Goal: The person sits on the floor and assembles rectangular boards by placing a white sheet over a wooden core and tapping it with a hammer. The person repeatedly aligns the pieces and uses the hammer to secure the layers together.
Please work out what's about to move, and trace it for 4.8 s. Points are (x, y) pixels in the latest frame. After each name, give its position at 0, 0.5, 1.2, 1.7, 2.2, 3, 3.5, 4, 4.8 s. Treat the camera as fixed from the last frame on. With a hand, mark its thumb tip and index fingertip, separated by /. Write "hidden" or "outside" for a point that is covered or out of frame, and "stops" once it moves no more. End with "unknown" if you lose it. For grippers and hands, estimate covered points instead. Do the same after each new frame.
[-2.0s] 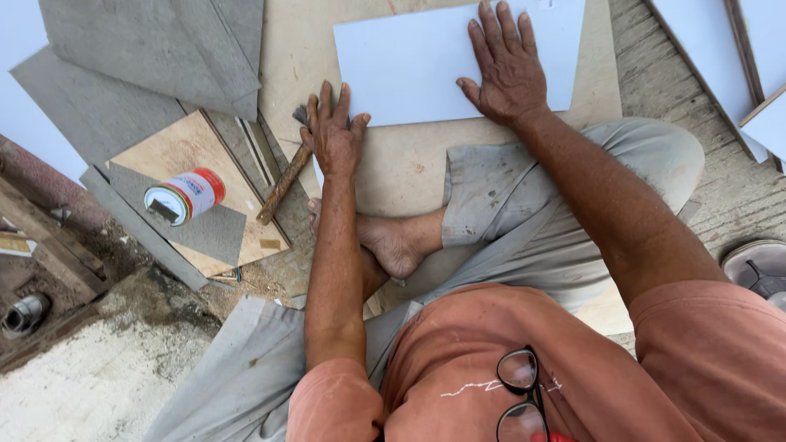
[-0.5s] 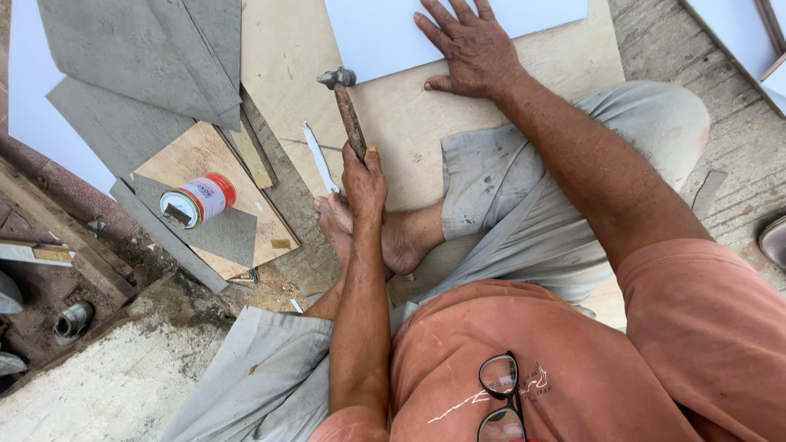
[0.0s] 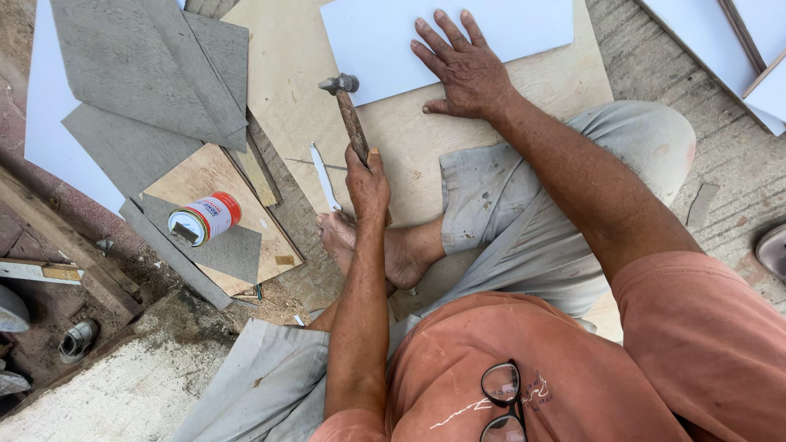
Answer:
hammer with wooden handle: (352, 125) (327, 63) (348, 35) (373, 24) outside outside (479, 58) (482, 69) (466, 8)
left hand: (373, 150)/(351, 138) (349, 99)/(327, 92) (364, 79)/(347, 74) (381, 73)/(364, 67) (414, 36)/(395, 37) (451, 24)/(424, 18) (454, 69)/(431, 48) (457, 78)/(435, 57) (449, 36)/(421, 26)
right hand: (422, 116)/(413, 45) (425, 119)/(416, 49) (421, 124)/(412, 55) (416, 128)/(402, 68) (419, 138)/(389, 72) (406, 108)/(381, 81) (399, 109)/(391, 98) (395, 112)/(394, 109) (397, 109)/(382, 88)

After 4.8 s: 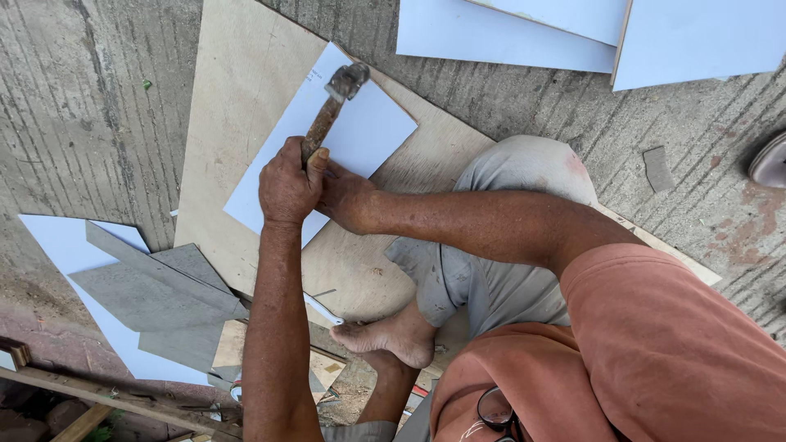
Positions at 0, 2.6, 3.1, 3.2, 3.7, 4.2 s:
hammer with wooden handle: (325, 119) (359, 213) (326, 261) (330, 255) (285, 242) (248, 216)
left hand: (328, 148)/(304, 148) (372, 239)/(364, 243) (354, 269)/(352, 271) (355, 267)/(355, 271) (316, 252)/(318, 257) (286, 229)/(285, 234)
right hand: (335, 209)/(315, 197) (332, 130)/(298, 116) (324, 146)/(301, 115) unknown

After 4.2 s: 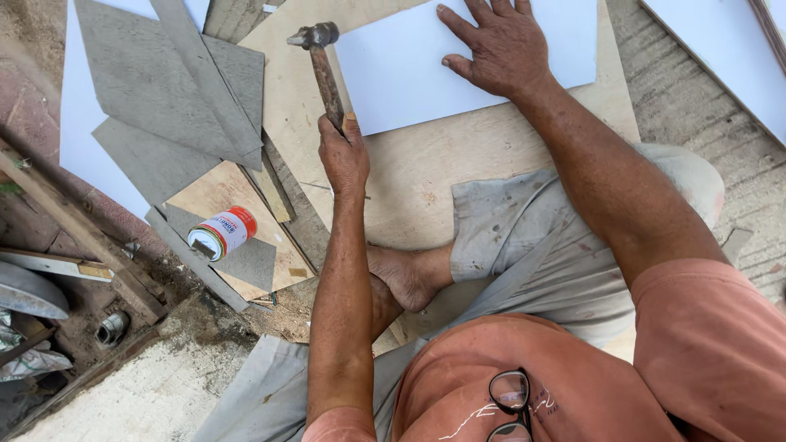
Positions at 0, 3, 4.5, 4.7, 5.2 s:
hammer with wooden handle: (324, 79) (460, 124) (321, 67) (332, 53) outside
left hand: (353, 116)/(343, 122) (454, 163)/(437, 155) (337, 101)/(326, 111) (349, 93)/(338, 103) (474, 52)/(450, 56)
right hand: (442, 65)/(447, 13) outside (444, 66)/outside (436, 70)/(445, 1) (526, 40)/outside

